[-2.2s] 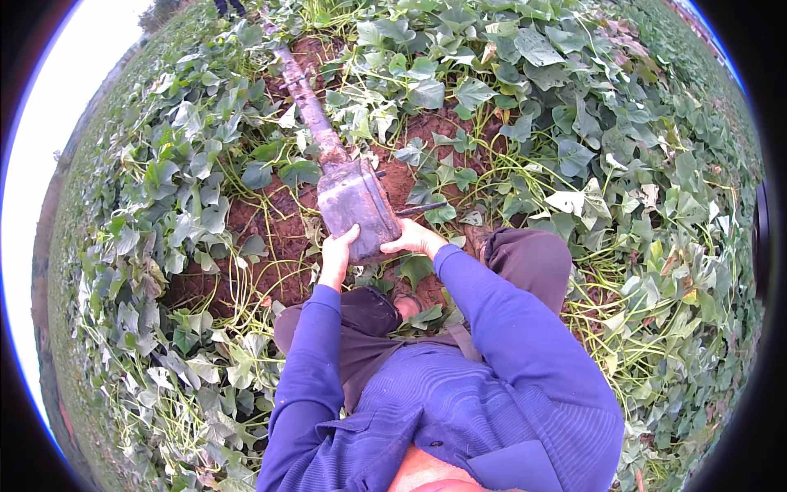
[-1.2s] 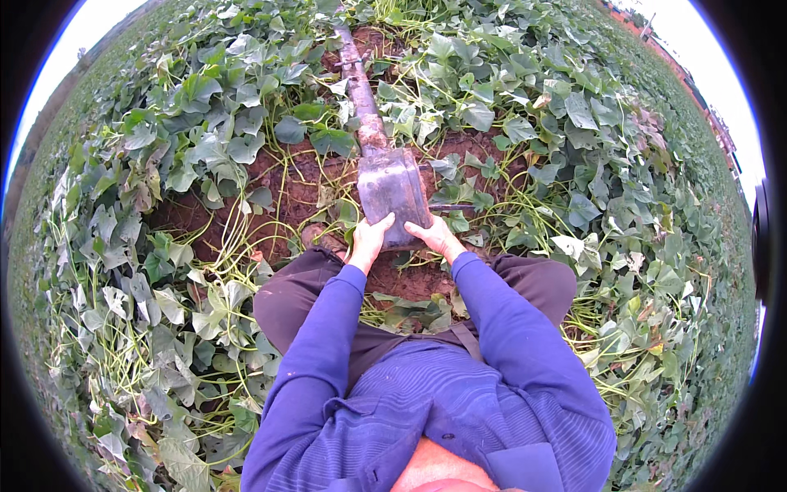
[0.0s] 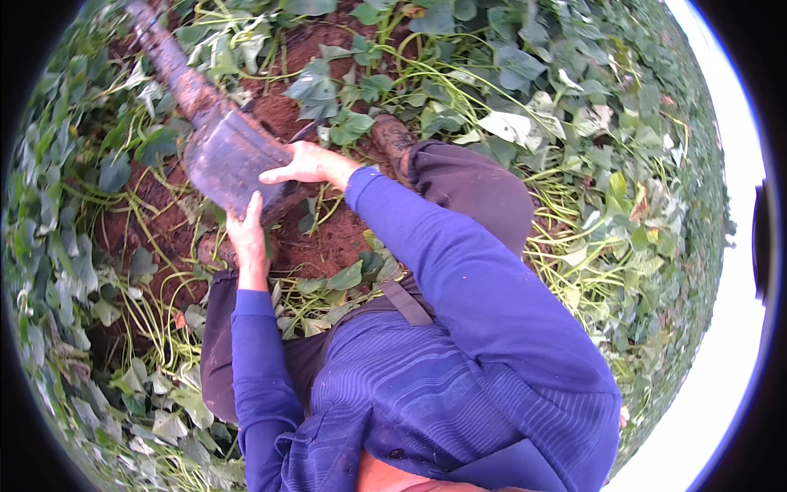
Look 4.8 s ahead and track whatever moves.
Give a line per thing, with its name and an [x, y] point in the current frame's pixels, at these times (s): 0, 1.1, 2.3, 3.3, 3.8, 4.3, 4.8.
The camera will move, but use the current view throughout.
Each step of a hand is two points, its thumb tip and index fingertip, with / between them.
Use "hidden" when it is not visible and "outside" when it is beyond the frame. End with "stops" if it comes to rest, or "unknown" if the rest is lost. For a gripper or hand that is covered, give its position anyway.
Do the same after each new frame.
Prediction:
muddy metal roller shaft with curved housing: [234, 156] [236, 155] [239, 143] [259, 128] [255, 132] [278, 127] [276, 132]
left hand: [256, 195]/[243, 186] [259, 191]/[249, 182] [254, 156]/[201, 165] [274, 145]/[216, 147] [267, 177]/[242, 165] [256, 206]/[236, 182] [154, 306]/[157, 310]
right hand: [266, 183]/[268, 163] [266, 158]/[296, 138] [248, 129]/[273, 99] [296, 119]/[302, 112] [280, 114]/[287, 107] [298, 106]/[299, 102] [297, 111]/[297, 107]

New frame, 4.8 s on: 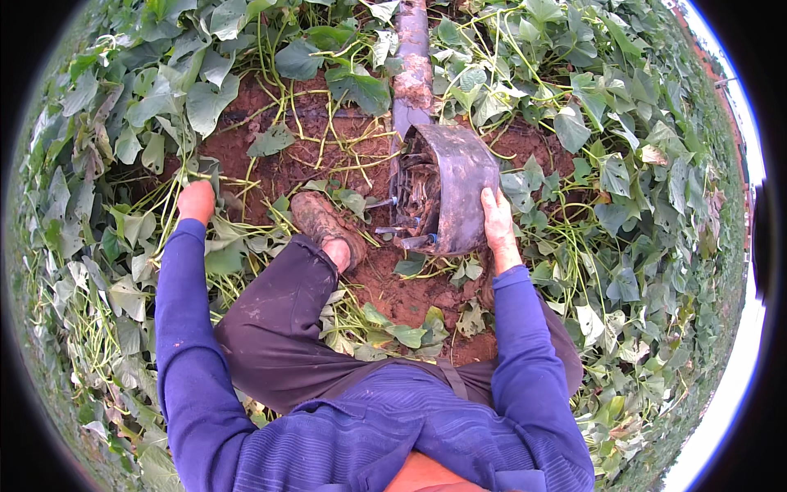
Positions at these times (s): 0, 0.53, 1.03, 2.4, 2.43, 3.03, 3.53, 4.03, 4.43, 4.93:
muddy metal roller shaft with curved housing: [451, 182] [446, 180] [444, 184] [435, 179] [434, 180] [437, 179] [437, 180] [441, 180] [432, 177] [432, 179]
short brown stick: hidden hidden hidden hidden hidden [388, 155] [304, 127] [258, 133] [242, 165] [245, 165]
green sweet potato vine with leaf: hidden [291, 195] [299, 198] [310, 241] stops
left hand: [208, 192]/[206, 196] [373, 173]/[370, 157] [227, 214]/[221, 216] [351, 209]/[344, 189] [353, 200]/[346, 180] [369, 162]/[366, 162] [303, 140]/[302, 157] [256, 145]/[261, 166] [266, 163]/[273, 172] [271, 175]/[271, 174]
right hand: [484, 188]/[479, 179] [482, 187]/[479, 178] [476, 191]/[473, 182] [463, 183]/[465, 176] [464, 184]/[465, 176] [463, 188]/[464, 181] [459, 186]/[462, 177] [462, 189]/[467, 181] [455, 184]/[460, 178] [455, 186]/[462, 179]

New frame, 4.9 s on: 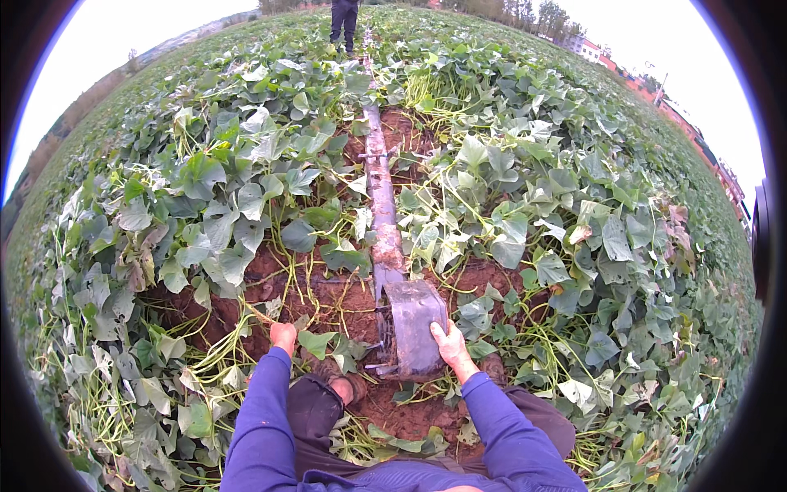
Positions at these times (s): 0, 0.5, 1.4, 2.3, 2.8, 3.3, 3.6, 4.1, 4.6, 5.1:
short brown stick: [262, 316] [277, 325] hidden hidden hidden hidden hidden hidden hidden hidden
left hand: [284, 327]/[284, 326] [298, 348]/[297, 347] [301, 333]/[302, 331] [303, 321]/[304, 322] [301, 320]/[303, 325] [310, 316]/[315, 323] [321, 324]/[323, 330] [305, 353]/[303, 351] [309, 349]/[308, 347] [301, 337]/[297, 336]

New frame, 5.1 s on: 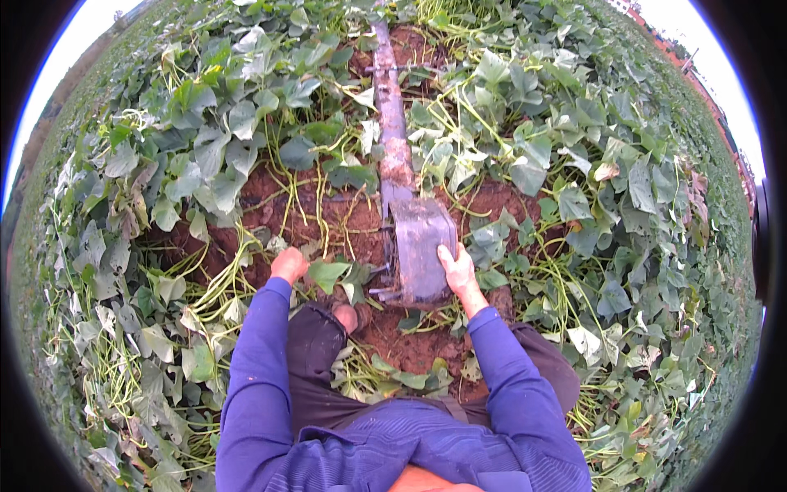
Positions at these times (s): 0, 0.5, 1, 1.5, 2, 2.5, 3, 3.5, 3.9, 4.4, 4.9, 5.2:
muddy metal roller shaft with curved housing: [422, 246] [422, 242] [422, 244] [426, 244] [428, 243] [422, 244] [419, 247] [409, 243] [409, 222] [402, 211] [402, 199] [399, 211]
green sweet potato vine with leaf: [326, 274] [325, 277] [332, 308] [313, 311] [320, 304] hidden hidden hidden hidden hidden hidden hidden
left hand: [299, 261]/[295, 260] [304, 265]/[295, 243] [301, 281]/[297, 279] [297, 281]/[293, 279] [326, 272]/[320, 278] [351, 272]/[350, 270] [413, 307]/[386, 266] [418, 285]/[389, 264] [395, 219]/[383, 223] [373, 193]/[347, 196] [408, 237]/[383, 219] [402, 244]/[380, 233]
right hand: [438, 246]/[444, 241] [437, 243]/[445, 237] [439, 246]/[445, 240] [443, 249]/[448, 242] [444, 249]/[448, 242] [438, 245]/[445, 239] [435, 255]/[442, 245] [426, 251]/[434, 239] [456, 220]/[459, 216] [418, 230]/[433, 219] [423, 215]/[432, 206] [417, 227]/[435, 214]

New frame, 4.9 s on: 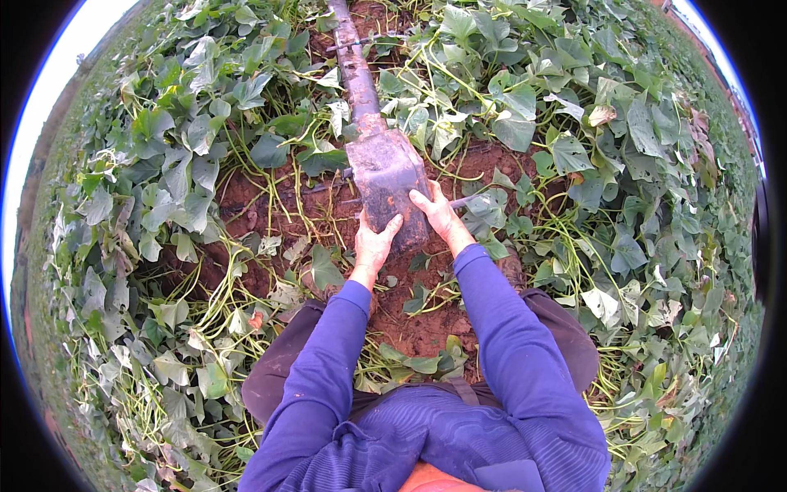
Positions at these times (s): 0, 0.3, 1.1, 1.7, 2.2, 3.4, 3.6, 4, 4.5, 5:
muddy metal roller shaft with curved housing: [386, 180] [384, 193] [402, 251] [393, 229] [387, 200] [393, 177] [389, 179] [403, 192] [408, 263] [396, 240]
left hand: [399, 217]/[372, 202] [392, 227]/[370, 218] [401, 268]/[394, 266] [380, 208]/[378, 225] [394, 270]/[364, 258] [399, 209]/[390, 206] [394, 211]/[387, 208] [405, 237]/[393, 231] [411, 316]/[403, 305] [393, 243]/[396, 247]
right hand: [410, 192]/[420, 181] [404, 207]/[424, 189] [418, 246]/[433, 247] [392, 269]/[423, 216] [379, 190]/[411, 148] [414, 206]/[426, 193] [411, 207]/[423, 197] [421, 232]/[434, 218] [431, 311]/[445, 283] [415, 243]/[431, 246]

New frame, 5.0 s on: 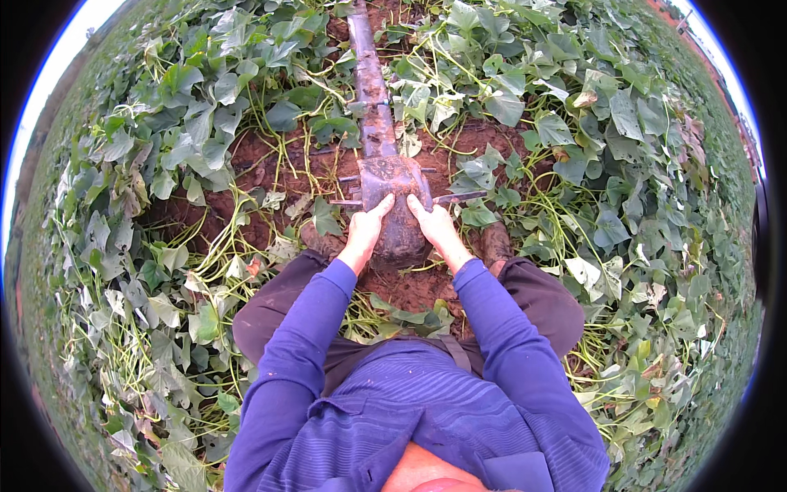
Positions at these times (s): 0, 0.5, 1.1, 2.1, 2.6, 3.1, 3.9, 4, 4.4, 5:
muddy metal roller shaft with curved housing: [395, 197] [397, 178] [393, 146] [383, 138] [381, 134] [386, 141] [399, 221] [400, 219] [400, 203] [390, 165]
left hand: [392, 197]/[394, 205] [383, 141]/[389, 152] [390, 158]/[377, 166] [379, 162]/[370, 158] [375, 155]/[365, 157] [382, 178]/[374, 180] [394, 245]/[387, 252] [394, 240]/[387, 250] [393, 212]/[394, 225] [365, 147]/[379, 165]
right hand: [412, 199]/[426, 208] [408, 196]/[431, 187] [435, 129]/[426, 137] [403, 157]/[419, 147] [392, 147]/[416, 144] [406, 167]/[428, 169] [414, 235]/[439, 243] [415, 230]/[439, 240] [415, 224]/[453, 205] [369, 210]/[408, 160]

